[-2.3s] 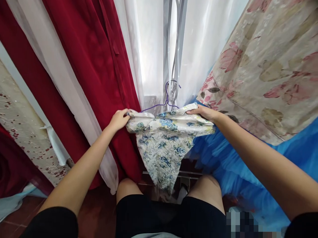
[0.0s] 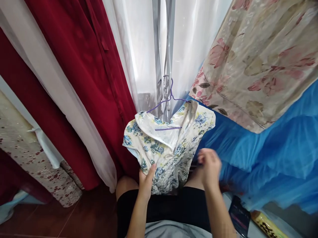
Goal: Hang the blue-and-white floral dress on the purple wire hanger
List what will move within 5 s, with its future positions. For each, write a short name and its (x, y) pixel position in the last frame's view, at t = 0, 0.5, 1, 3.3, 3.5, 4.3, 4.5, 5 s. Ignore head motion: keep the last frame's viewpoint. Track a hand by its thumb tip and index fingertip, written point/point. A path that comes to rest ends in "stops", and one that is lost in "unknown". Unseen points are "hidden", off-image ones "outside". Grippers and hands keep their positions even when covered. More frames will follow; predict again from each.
blue-and-white floral dress: (166, 152) (162, 150) (171, 140) (198, 151) (181, 174) (169, 166) (168, 161) (163, 144)
left hand: (153, 163)/(151, 158) (158, 169)/(155, 162) (172, 166)/(172, 164) (186, 146)/(189, 149) (180, 146)/(183, 149) (136, 156)/(137, 166) (143, 157)/(142, 155) (131, 121)/(131, 122)
right hand: (203, 148)/(201, 150) (170, 155)/(171, 165) (176, 162)/(175, 169) (192, 145)/(183, 149) unknown

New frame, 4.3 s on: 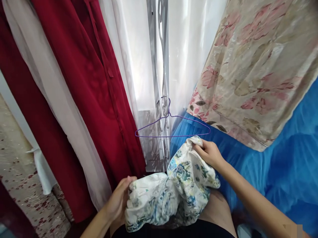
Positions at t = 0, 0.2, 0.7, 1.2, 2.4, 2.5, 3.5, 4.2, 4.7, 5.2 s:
blue-and-white floral dress: (171, 192) (170, 184) (164, 164) (159, 160) (164, 168) (165, 169) hidden hidden (158, 167) (159, 166)
purple wire hanger: (170, 122) (170, 122) (170, 122) (169, 125) (166, 118) (166, 118) hidden hidden (165, 131) (165, 131)
left hand: (135, 179)/(136, 190) (143, 181)/(141, 178) (131, 139)/(132, 140) (146, 129)/(142, 132) (125, 137)/(135, 136) (125, 136)/(134, 135) unknown
right hand: (194, 145)/(197, 150) (186, 138)/(187, 140) (182, 144)/(183, 148) (184, 152)/(180, 152) (206, 133)/(195, 139) (206, 133)/(197, 140) unknown

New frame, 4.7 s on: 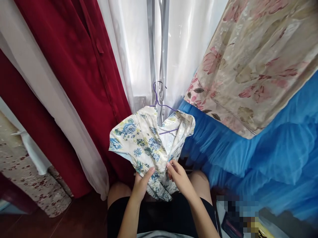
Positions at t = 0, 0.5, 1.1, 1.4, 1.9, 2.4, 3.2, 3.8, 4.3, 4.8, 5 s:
blue-and-white floral dress: (152, 151) (153, 150) (155, 155) (154, 149) (157, 149) (161, 158) (156, 157) (163, 149) (161, 167) (162, 195) (191, 200)
left hand: (151, 167)/(147, 157) (154, 175)/(151, 163) (136, 171)/(131, 167) (168, 179)/(164, 173) (168, 180)/(167, 183) (153, 147)/(154, 140) (143, 107)/(143, 112) unknown
right hand: (167, 163)/(169, 169) (167, 166)/(169, 172) (171, 174)/(173, 181) (168, 179)/(171, 185) (160, 128)/(165, 132) (164, 123)/(165, 125) (159, 129)/(166, 133) (160, 152)/(162, 156) (172, 152)/(172, 155) (161, 187)/(161, 179) (192, 190)/(187, 179)

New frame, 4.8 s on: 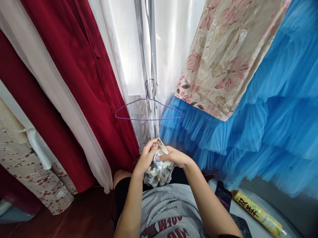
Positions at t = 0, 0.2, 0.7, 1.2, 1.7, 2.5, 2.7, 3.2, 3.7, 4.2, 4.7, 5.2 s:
blue-and-white floral dress: (158, 169) (181, 170) (170, 155) (164, 138) (155, 135) (155, 137) (156, 134) (113, 168) (157, 136) (155, 143) stops
purple wire hanger: (148, 106) (148, 106) (148, 106) (148, 106) (148, 106) (150, 97) (142, 96) (116, 120) (168, 91) (155, 104) (160, 103) (160, 103)
left hand: (157, 145)/(161, 143) (169, 171)/(174, 172) (146, 158)/(146, 157) (146, 143)/(143, 148) (126, 130)/(125, 128) (135, 99)/(131, 106) (136, 101)/(130, 107) (132, 87)/(140, 106) unknown
right hand: (156, 160)/(156, 157) (180, 158)/(177, 154) (188, 132)/(189, 131) (166, 103)/(169, 105) (165, 107)/(166, 108) (180, 101)/(183, 106) (174, 94)/(175, 101) (157, 134)/(151, 106) (181, 112)/(185, 102) (181, 123)/(180, 104) (158, 146)/(159, 155) (167, 148)/(167, 155)

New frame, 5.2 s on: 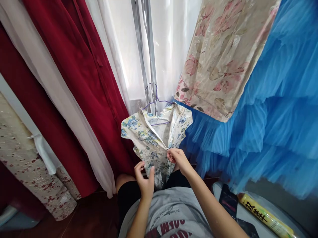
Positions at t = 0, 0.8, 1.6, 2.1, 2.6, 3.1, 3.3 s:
blue-and-white floral dress: (157, 142) (157, 137) (161, 141) (157, 139) (173, 144) (168, 160) (167, 164)
left hand: (152, 166)/(145, 161) (168, 154)/(169, 155) (158, 109)/(159, 112) (125, 106)/(127, 109) (153, 139)/(154, 144) (171, 135)/(172, 136) (165, 144)/(170, 150)
right hand: (167, 150)/(168, 157) (162, 112)/(161, 115) (161, 115)/(163, 122) (162, 130)/(165, 135) (191, 136)/(192, 143) (173, 139)/(161, 145) (170, 147)/(166, 147)

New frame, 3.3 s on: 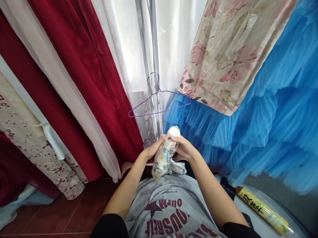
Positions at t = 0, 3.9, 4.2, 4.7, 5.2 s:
blue-and-white floral dress: (166, 155) (148, 135) (151, 132) (152, 130) (153, 135)
purple wire hanger: (160, 99) (151, 97) (149, 95) stops
left hand: (165, 136)/(171, 142) (148, 139)/(150, 136) (145, 141)/(140, 137) (162, 147)/(164, 147) (148, 114)/(149, 108)
right hand: (170, 139)/(167, 139) (162, 138)/(162, 141) (156, 139)/(159, 146) (156, 127)/(157, 133) (153, 104)/(153, 110)

